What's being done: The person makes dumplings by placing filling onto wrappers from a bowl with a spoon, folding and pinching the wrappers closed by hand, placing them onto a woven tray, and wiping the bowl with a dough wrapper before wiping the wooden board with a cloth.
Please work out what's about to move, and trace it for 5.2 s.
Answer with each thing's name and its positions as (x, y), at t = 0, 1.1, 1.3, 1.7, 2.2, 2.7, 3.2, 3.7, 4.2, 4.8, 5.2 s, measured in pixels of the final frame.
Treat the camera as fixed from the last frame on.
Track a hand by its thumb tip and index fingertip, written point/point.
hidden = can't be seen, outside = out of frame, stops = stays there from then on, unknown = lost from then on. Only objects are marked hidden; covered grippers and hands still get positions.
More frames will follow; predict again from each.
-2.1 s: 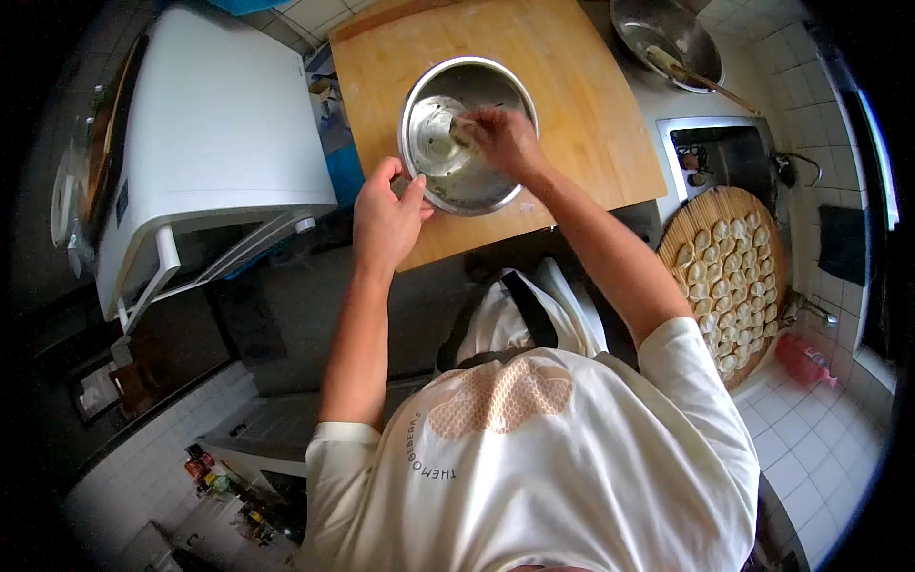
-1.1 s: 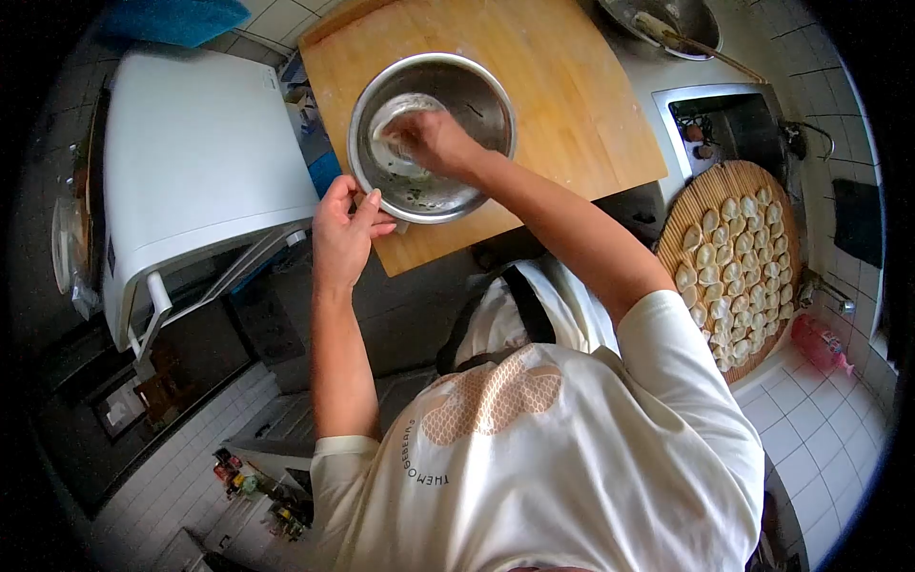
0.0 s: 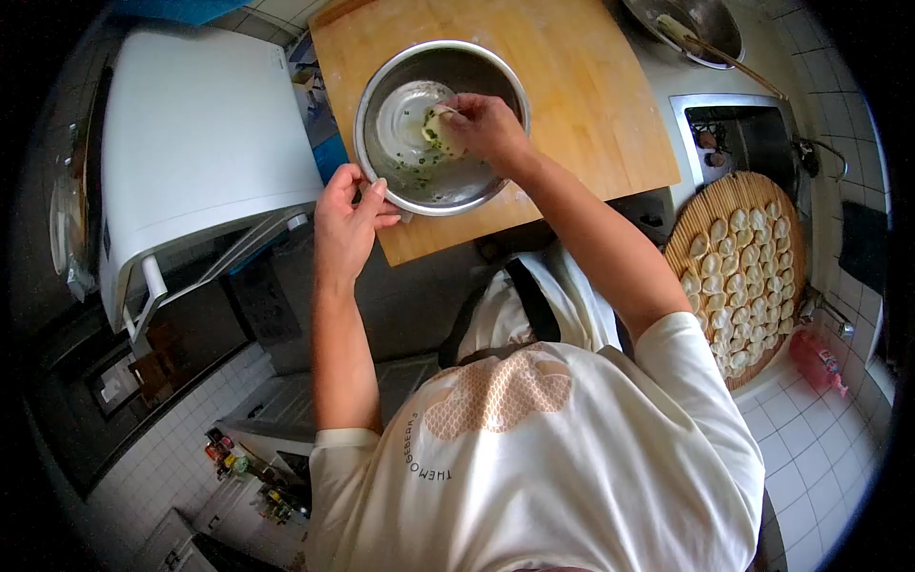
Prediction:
dumpling dough wrapper: (439, 130) (395, 133) (414, 153) (432, 140) (406, 101) (404, 104) (443, 131) (448, 133) (446, 138) (419, 157) (418, 172)
right hand: (439, 122)/(436, 118) (402, 151)/(388, 145) (429, 163)/(417, 156) (434, 151)/(430, 144) (410, 112)/(403, 104) (410, 116)/(401, 108) (448, 127)/(441, 119) (454, 137)/(447, 128) (452, 156)/(435, 153) (435, 173)/(413, 163) (431, 174)/(413, 166)

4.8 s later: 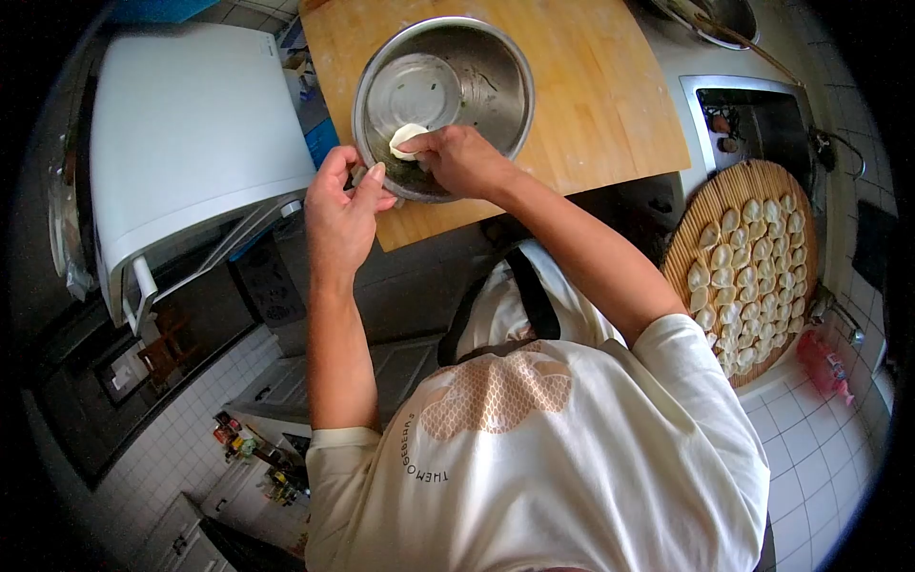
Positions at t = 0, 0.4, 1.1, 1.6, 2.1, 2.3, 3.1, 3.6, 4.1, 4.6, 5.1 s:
steel mixing bowl with filling residue: (443, 109) (446, 108) (451, 106) (452, 103) (460, 96) (443, 109) (381, 97) (393, 101) stops
dumpling dough wrapper: (407, 140) (405, 157) (404, 135) (400, 152) (405, 134) (426, 87) (389, 103) (309, 83) (338, 89) (320, 92) (342, 108)
right hand: (424, 157)/(401, 147) (419, 158)/(400, 150) (419, 144)/(398, 140) (418, 157)/(396, 150) (416, 125)/(394, 119) (448, 76)/(423, 69) (403, 79)/(377, 81) (314, 49)/(294, 59) (343, 68)/(341, 55) (318, 91)/(315, 73) (344, 71)/(351, 81)

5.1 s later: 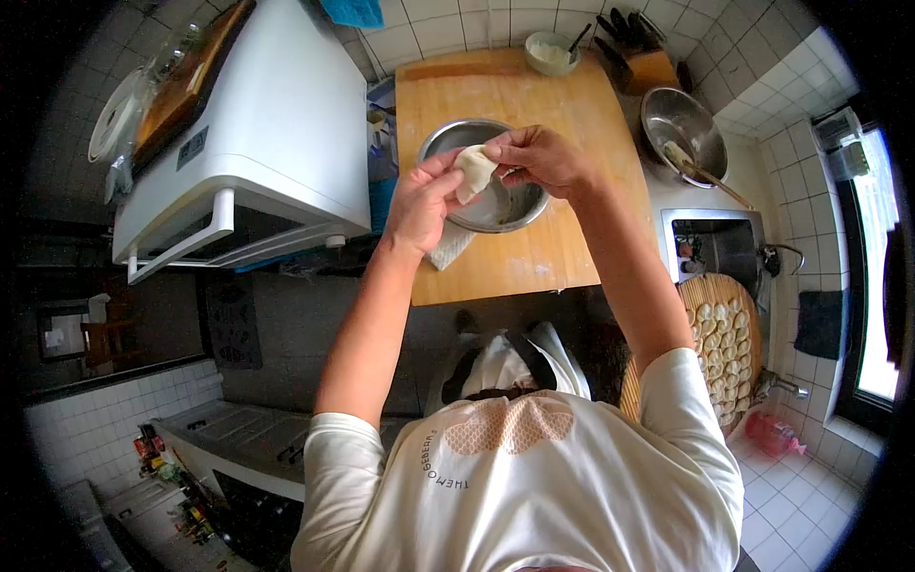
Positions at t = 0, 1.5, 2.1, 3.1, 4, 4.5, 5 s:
dumpling dough wrapper: (473, 172) (474, 166) (458, 156) (441, 154) (473, 139) (577, 186) (735, 398)
left hand: (460, 171)/(472, 152) (484, 170)/(480, 157) (481, 162)/(481, 155) (476, 163)/(478, 158) (457, 144)/(462, 136) (490, 156)/(502, 153) (664, 327)/(674, 313)
right hand: (491, 149)/(481, 157) (492, 150)/(494, 149) (487, 151)/(486, 146) (466, 153)/(465, 144) (505, 136)/(496, 144) (522, 195)/(517, 198) (661, 316)/(658, 300)

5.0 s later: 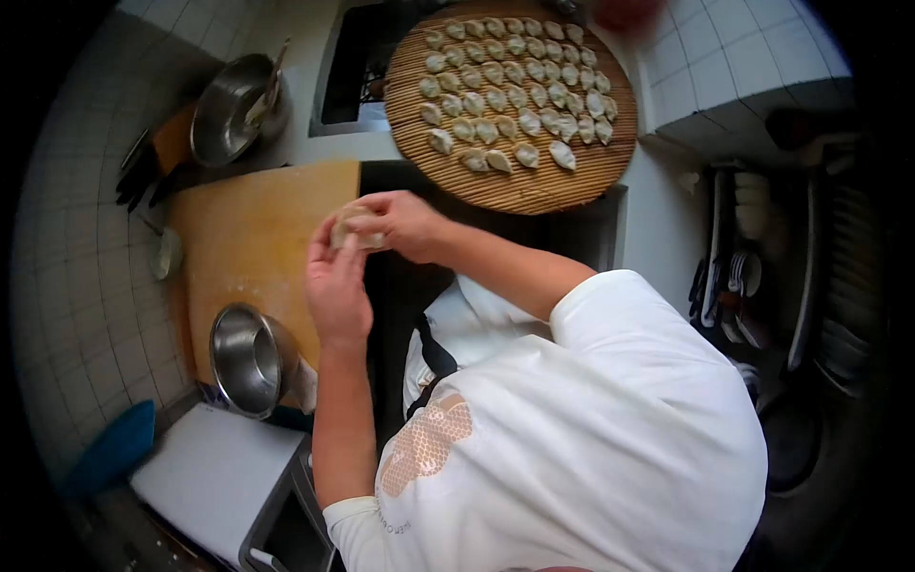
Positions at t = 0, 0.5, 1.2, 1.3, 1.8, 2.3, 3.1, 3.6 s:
steel mixing bowl with filling residue: (252, 360) (252, 360) (252, 360) (252, 360) (249, 380) (201, 430) (188, 419) (183, 389)
dumpling dough wrapper: (357, 227) (588, 167) (483, 212) stops
folded white cloth: (303, 386) (303, 386) (303, 386) (303, 386) (303, 386) (303, 386) (260, 372) (241, 270)
left hand: (348, 237)/(341, 212) (423, 252)/(417, 227) (239, 427)/(231, 428) (245, 421)/(245, 417) (273, 427)/(270, 423) (243, 477)/(233, 471) (231, 472)/(222, 462) (223, 448)/(214, 439)
right hand: (349, 224)/(339, 219) (591, 158)/(594, 150) (245, 305)/(246, 294) (222, 340)/(218, 325) (236, 318)/(235, 315) (299, 354)/(281, 348) (272, 362)/(254, 354) (237, 258)/(235, 276)

